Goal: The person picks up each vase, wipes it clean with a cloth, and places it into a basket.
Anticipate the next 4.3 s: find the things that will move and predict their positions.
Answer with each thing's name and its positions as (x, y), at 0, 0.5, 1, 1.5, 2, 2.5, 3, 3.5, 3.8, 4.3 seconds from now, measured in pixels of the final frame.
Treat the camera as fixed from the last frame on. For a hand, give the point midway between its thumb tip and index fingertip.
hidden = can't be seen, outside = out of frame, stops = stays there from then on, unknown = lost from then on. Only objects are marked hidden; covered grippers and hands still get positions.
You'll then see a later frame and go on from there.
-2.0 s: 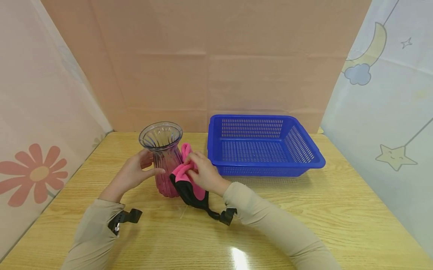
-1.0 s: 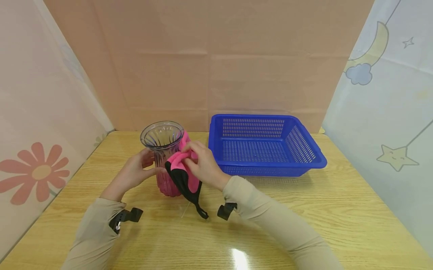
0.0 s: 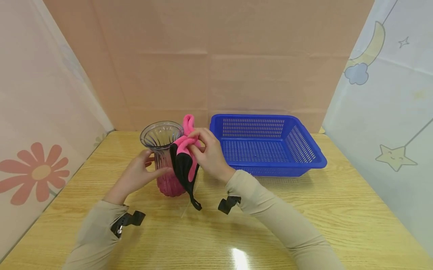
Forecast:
pink and black cloth: (185, 154) (185, 153) (185, 154) (185, 156) (185, 157) (184, 160) (184, 165) (184, 169) (184, 170) (186, 173)
right hand: (189, 142) (189, 141) (188, 142) (187, 145) (186, 147) (185, 150) (182, 154) (182, 158) (183, 160) (184, 163)

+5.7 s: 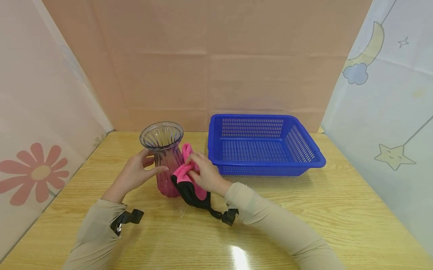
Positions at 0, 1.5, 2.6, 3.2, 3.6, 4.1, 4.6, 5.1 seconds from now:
pink and black cloth: (190, 181) (185, 172) (184, 157) (184, 160) (183, 165) (184, 169) (185, 173) (187, 177)
right hand: (188, 171) (184, 161) (187, 147) (184, 149) (182, 154) (182, 159) (184, 162) (186, 166)

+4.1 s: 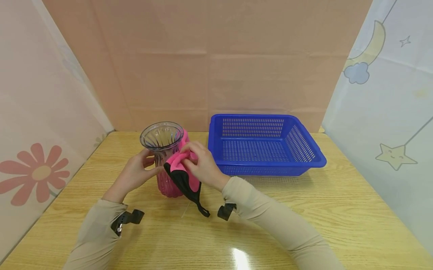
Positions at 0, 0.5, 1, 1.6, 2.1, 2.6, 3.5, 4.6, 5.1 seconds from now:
pink and black cloth: (184, 169) (185, 173) (187, 177) (189, 178) (186, 173) (184, 164) (186, 156) (186, 156) (185, 159)
right hand: (182, 158) (184, 162) (187, 166) (187, 167) (185, 161) (184, 153) (189, 144) (189, 145) (187, 148)

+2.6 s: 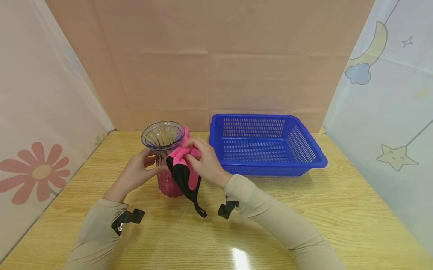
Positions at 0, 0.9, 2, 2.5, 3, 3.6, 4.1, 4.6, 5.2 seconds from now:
pink and black cloth: (185, 164) (187, 155) (187, 156) (186, 159) (185, 163) (185, 169) (186, 173) (188, 175) (189, 177)
right hand: (185, 153) (190, 144) (190, 145) (188, 148) (185, 152) (184, 158) (185, 161) (188, 165) (188, 166)

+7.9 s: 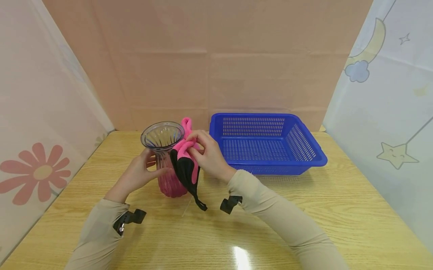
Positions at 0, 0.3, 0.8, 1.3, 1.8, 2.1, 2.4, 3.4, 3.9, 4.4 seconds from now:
pink and black cloth: (185, 157) (185, 158) (185, 161) (185, 164) (185, 168) (186, 171) (188, 174) (191, 178) (190, 177) (187, 171)
right hand: (188, 146) (187, 147) (185, 150) (184, 154) (183, 157) (185, 160) (186, 162) (189, 167) (189, 165) (186, 160)

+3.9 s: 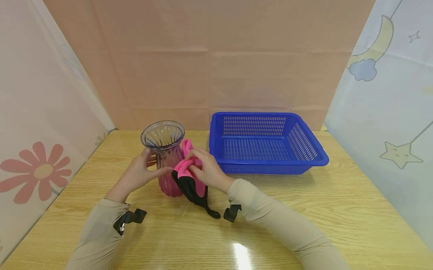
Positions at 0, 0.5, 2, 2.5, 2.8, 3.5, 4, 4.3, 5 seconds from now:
pink and black cloth: (190, 176) (187, 171) (188, 153) (188, 154) (188, 155) (187, 162) (186, 168) (187, 170) (189, 174)
right hand: (189, 165) (186, 160) (191, 142) (192, 143) (191, 143) (188, 151) (185, 157) (185, 159) (189, 164)

